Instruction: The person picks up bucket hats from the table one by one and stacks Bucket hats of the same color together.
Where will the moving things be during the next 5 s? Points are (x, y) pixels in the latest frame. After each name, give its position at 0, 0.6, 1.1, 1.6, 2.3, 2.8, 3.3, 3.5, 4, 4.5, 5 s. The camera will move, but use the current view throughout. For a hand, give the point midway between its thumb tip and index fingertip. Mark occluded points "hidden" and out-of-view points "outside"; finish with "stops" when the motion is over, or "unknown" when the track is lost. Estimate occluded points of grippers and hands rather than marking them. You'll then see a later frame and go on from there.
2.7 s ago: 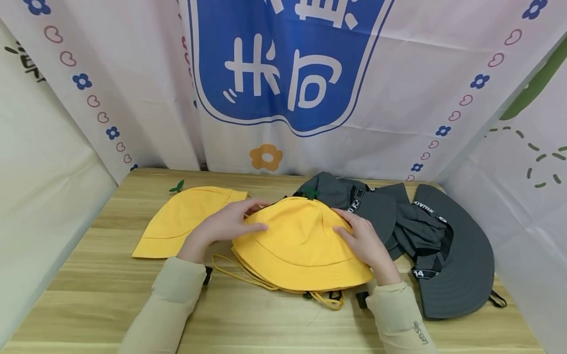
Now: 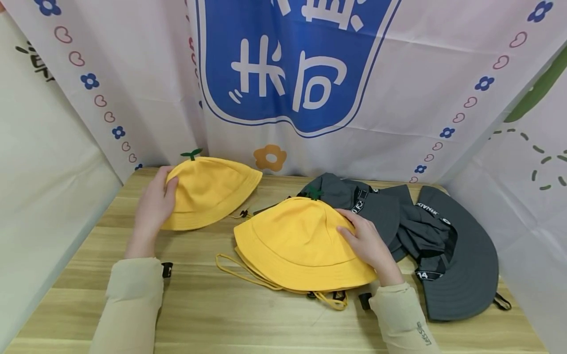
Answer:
yellow bucket hat with green sprout: (207, 192) (212, 180) (236, 200) (256, 214) (289, 236) (307, 241) (309, 241) (308, 241) (305, 240) (297, 240) (280, 240)
stack of yellow bucket hats: (303, 245) (303, 245) (303, 245) (303, 245) (303, 245) hidden hidden hidden (307, 270) (299, 274) (282, 276)
left hand: (168, 173) (160, 160) (192, 171) (223, 185) (263, 203) (280, 206) (279, 207) (278, 209) (279, 213) (273, 213) (256, 217)

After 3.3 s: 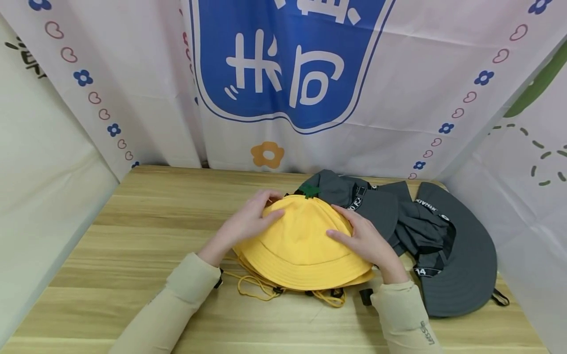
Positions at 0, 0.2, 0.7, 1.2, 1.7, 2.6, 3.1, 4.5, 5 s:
yellow bucket hat with green sprout: (303, 240) (303, 240) (301, 240) (292, 240) (273, 240) (224, 232) (203, 223) (190, 208) (186, 202)
stack of yellow bucket hats: hidden hidden (300, 270) (291, 276) (273, 277) (219, 269) (203, 261) (188, 242) (185, 234)
left hand: (276, 204) (275, 207) (276, 211) (270, 211) (252, 215) (208, 200) (195, 189) (189, 206) (185, 200)

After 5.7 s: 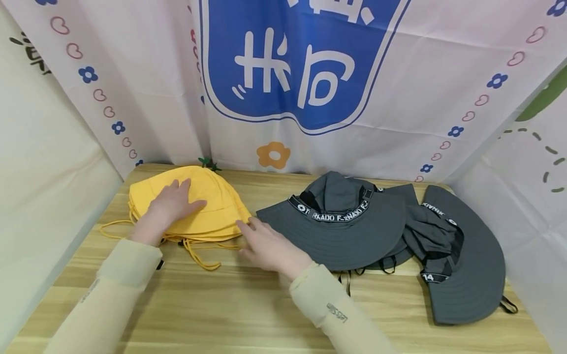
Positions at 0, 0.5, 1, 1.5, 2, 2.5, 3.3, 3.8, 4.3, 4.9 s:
dark grey bucket hat with lettered band: (334, 220) (334, 220) (334, 220) (337, 223) (337, 221) (335, 222) (347, 234) (368, 231) (378, 236) (365, 237)
dark grey bucket hat with lettered band: hidden hidden hidden hidden hidden hidden hidden (306, 197) (298, 217) (307, 205)
left hand: (191, 191) (242, 195) (277, 206) (282, 209) (283, 210) (285, 212) (293, 219) (287, 217) (277, 204) (283, 214)
right hand: (231, 234) (271, 222) (322, 202) (357, 202) (361, 206) (359, 204) (365, 199) (390, 200) (403, 203) (393, 203)

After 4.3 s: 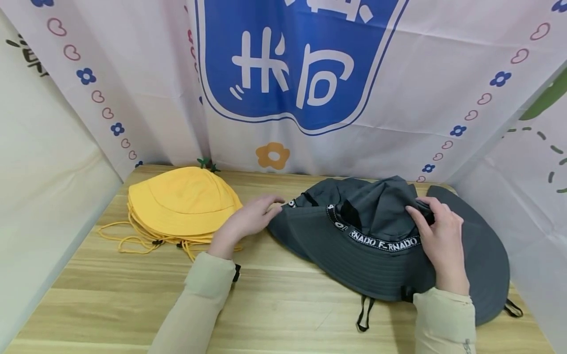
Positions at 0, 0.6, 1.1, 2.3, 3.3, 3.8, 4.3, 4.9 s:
dark grey bucket hat with lettered band: (376, 240) (363, 241) (362, 239) (306, 238) (284, 231) (280, 232) (282, 232) (285, 233)
dark grey bucket hat with lettered band: (297, 218) (306, 206) (278, 231) (231, 246) hidden hidden hidden hidden
left hand: (276, 205) (282, 215) (257, 213) (257, 207) (248, 202) (246, 208) stops
right hand: (404, 204) (393, 204) (390, 203) (324, 193) (303, 202) (299, 209) (303, 208) (369, 201)

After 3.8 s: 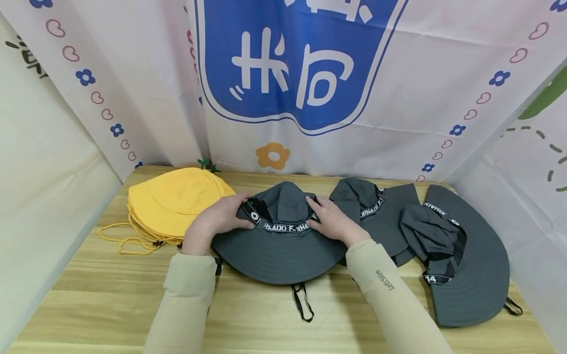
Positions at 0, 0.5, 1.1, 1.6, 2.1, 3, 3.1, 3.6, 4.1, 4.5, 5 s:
dark grey bucket hat with lettered band: (281, 232) (282, 232) (286, 233) (286, 233) (286, 233) (286, 233) (286, 233) (286, 233) (292, 231) (284, 229) (262, 228)
dark grey bucket hat with black strap: (460, 254) (460, 254) (460, 254) (460, 254) (460, 254) (479, 254) (479, 253) (472, 251) (435, 243) (380, 237) (324, 232)
right hand: (299, 209) (303, 208) (369, 201) (403, 212) (415, 218) (416, 220) (416, 219) (424, 210) (416, 201) (386, 198) (353, 192)

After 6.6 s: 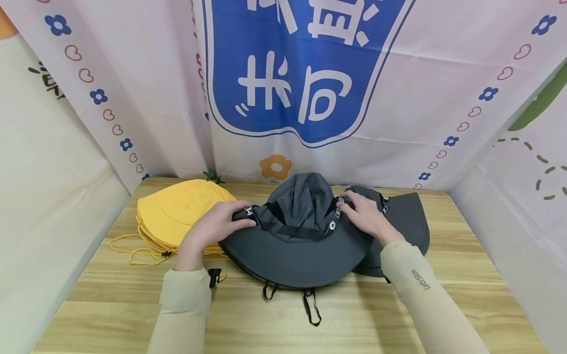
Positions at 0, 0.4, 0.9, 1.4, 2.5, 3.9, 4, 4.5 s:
pair of stacked dark grey bucket hats: (392, 224) (392, 224) (392, 224) (392, 224) (379, 227) (385, 243) (386, 244) (392, 244)
right hand: (330, 199) (328, 203) (322, 205) (322, 207) (350, 200) (380, 220) (380, 221) (393, 215)

